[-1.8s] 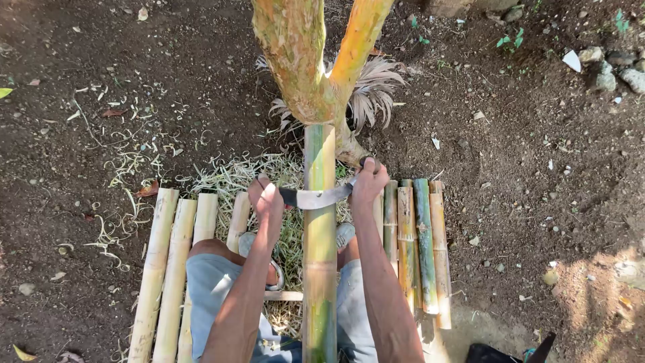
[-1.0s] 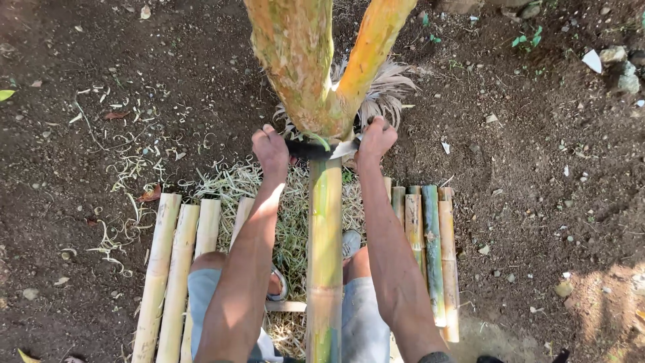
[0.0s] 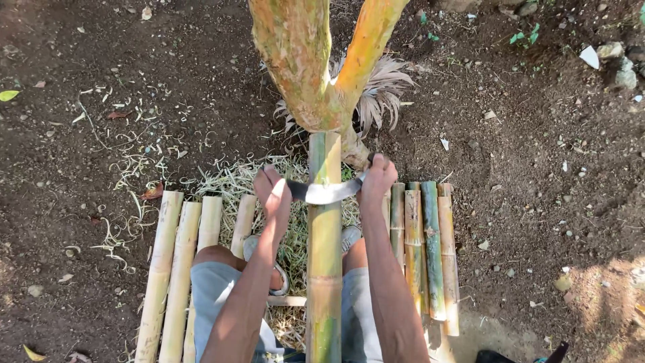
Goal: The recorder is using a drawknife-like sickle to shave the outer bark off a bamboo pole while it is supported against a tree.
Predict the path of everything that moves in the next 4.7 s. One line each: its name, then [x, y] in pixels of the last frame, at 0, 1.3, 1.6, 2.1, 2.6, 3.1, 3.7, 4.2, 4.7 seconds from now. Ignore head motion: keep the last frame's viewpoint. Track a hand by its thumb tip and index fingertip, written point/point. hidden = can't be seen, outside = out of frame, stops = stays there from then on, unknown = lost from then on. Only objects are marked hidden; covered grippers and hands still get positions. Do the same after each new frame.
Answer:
curved metal sickle: [324, 194] [328, 149] [324, 149] [318, 242] [327, 225] [330, 166] [329, 155] [331, 247] [335, 195]
left hand: [268, 166]/[278, 178] [273, 117]/[282, 129] [275, 127]/[283, 134] [265, 234]/[265, 225] [275, 206]/[284, 214] [271, 141]/[280, 150] [277, 133]/[285, 146] [284, 213]/[290, 219] [281, 175]/[291, 185]
right hand: [376, 154]/[372, 160] [379, 115]/[375, 120] [379, 104]/[375, 109] [367, 191]/[369, 189] [381, 181]/[378, 185] [385, 125]/[381, 132] [379, 129]/[379, 134] [387, 199]/[385, 201] [388, 149]/[386, 155]

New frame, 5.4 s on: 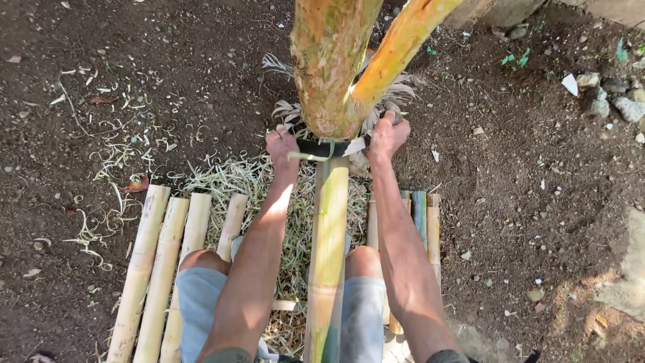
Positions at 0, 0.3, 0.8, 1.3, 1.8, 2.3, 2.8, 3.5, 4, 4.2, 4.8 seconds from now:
curved metal sickle: [331, 148] [329, 150] [331, 258] [333, 204] [330, 145] [332, 210] [333, 223] [327, 148] [332, 138] [338, 158] [354, 184]
left hand: [279, 126]/[287, 136] [281, 128]/[285, 140] [278, 231]/[286, 244] [278, 181]/[289, 192] [281, 125]/[288, 136] [290, 198]/[287, 195] [281, 201]/[292, 212] [283, 125]/[289, 132] [289, 149]/[303, 171] [310, 259]/[335, 259] [324, 269]/[328, 262]
right hand: [390, 112]/[385, 122] [386, 123]/[383, 130] [389, 210]/[387, 210] [388, 160]/[385, 163] [391, 109]/[387, 118] [384, 167]/[384, 170] [386, 171]/[388, 175] [390, 110]/[391, 117] [398, 127]/[392, 132] [387, 160]/[385, 160] [373, 199]/[372, 202]

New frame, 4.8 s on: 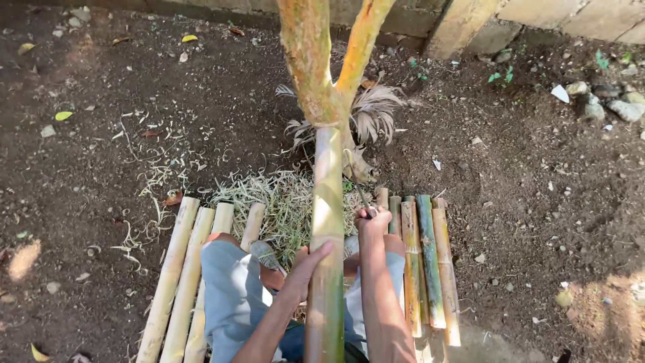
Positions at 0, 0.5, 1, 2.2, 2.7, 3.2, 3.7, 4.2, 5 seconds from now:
curved metal sickle: [361, 194] [335, 202] [333, 210] [337, 166] [339, 149] [331, 208] [332, 194] [336, 157] [332, 198]
left hand: [331, 246]/[336, 247] [327, 241]/[322, 236] [293, 186]/[297, 195] [298, 134]/[302, 145] [296, 123]/[302, 131] [290, 183]/[296, 199] [285, 170]/[297, 182] [294, 133]/[300, 145] [292, 184]/[294, 189]
right hand: [379, 206]/[378, 208] [384, 201]/[383, 200] [383, 182]/[378, 188] [382, 147]/[378, 153] [380, 129]/[373, 133] [378, 178]/[372, 184] [378, 165]/[375, 170] [383, 133]/[379, 139] [377, 163]/[378, 166]

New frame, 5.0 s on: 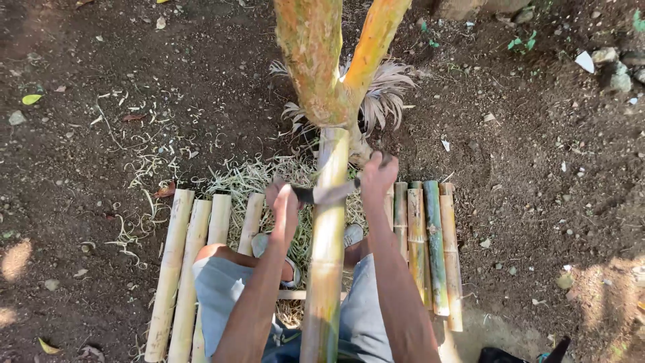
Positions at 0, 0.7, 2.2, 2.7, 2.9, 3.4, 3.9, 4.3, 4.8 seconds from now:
curved metal sickle: [328, 195] [330, 179] [331, 204] [331, 144] [331, 141] [329, 191] [333, 220] [328, 168] [325, 134]
left hand: [282, 181]/[285, 186] [279, 158]/[292, 168] [285, 189]/[295, 198] [284, 131]/[294, 140] [282, 127]/[288, 137] [285, 179]/[296, 186] [288, 210]/[295, 216] [285, 157]/[292, 162] [279, 111]/[284, 121]
right hand: [377, 155]/[377, 157] [380, 139]/[378, 144] [383, 160]/[383, 164] [383, 107]/[382, 114] [383, 104]/[381, 112] [376, 143]/[377, 145] [382, 171]/[384, 176] [380, 118]/[380, 123] [380, 93]/[379, 101]

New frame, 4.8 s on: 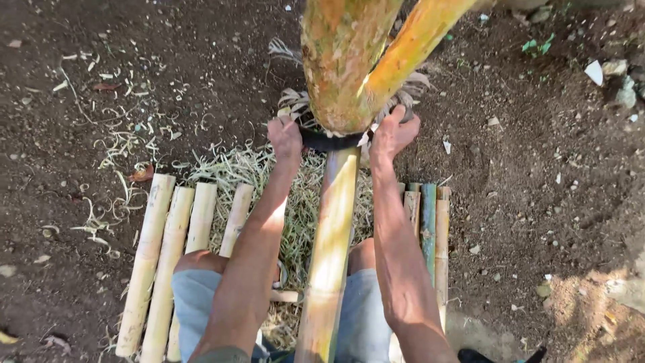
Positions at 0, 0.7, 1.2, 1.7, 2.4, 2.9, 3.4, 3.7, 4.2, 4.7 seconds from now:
curved metal sickle: [335, 142] [393, 204] [421, 255] [412, 256] [409, 257] [374, 256] [330, 217] [333, 216] [335, 189] [337, 209]
long bamboo pole: [329, 259] [329, 259] [329, 259] [329, 259] [326, 284] [328, 281] [322, 268] stops
left hand: [285, 111]/[289, 121] [328, 158]/[329, 152] [325, 152]/[329, 152] [326, 198]/[328, 196] [302, 284]/[325, 281] [336, 301]/[324, 282] [300, 221]/[296, 220] [297, 186]/[294, 192] [294, 153]/[294, 162] [295, 169]/[298, 177]
right hand: [402, 106]/[399, 113] [455, 184]/[450, 181] [472, 262]/[464, 260] [466, 257]/[458, 253] [462, 257]/[453, 254] [439, 250]/[430, 248] [394, 193]/[389, 195] [387, 184]/[383, 186] [390, 158]/[383, 160] [392, 178]/[386, 177]

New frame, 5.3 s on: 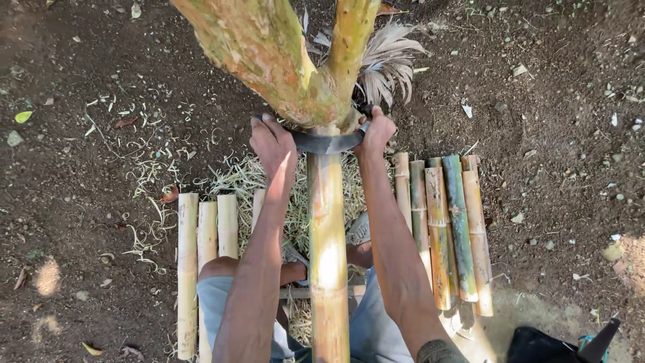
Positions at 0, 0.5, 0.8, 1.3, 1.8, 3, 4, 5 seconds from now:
curved metal sickle: [324, 144] [319, 156] [319, 225] [324, 226] [322, 170] [325, 239] [320, 129] [324, 179]
left hand: [267, 115]/[270, 119] [264, 129]/[266, 134] [266, 207]/[270, 208] [275, 207]/[281, 213] [263, 144]/[274, 156] [271, 220]/[282, 231] [262, 111]/[268, 123] [265, 162]/[278, 174]
right hand: [377, 106]/[370, 111] [373, 115]/[368, 119] [378, 179]/[373, 181] [382, 180]/[377, 186] [378, 123]/[374, 131] [380, 189]/[378, 192] [373, 91]/[369, 101] [378, 125]/[375, 131]

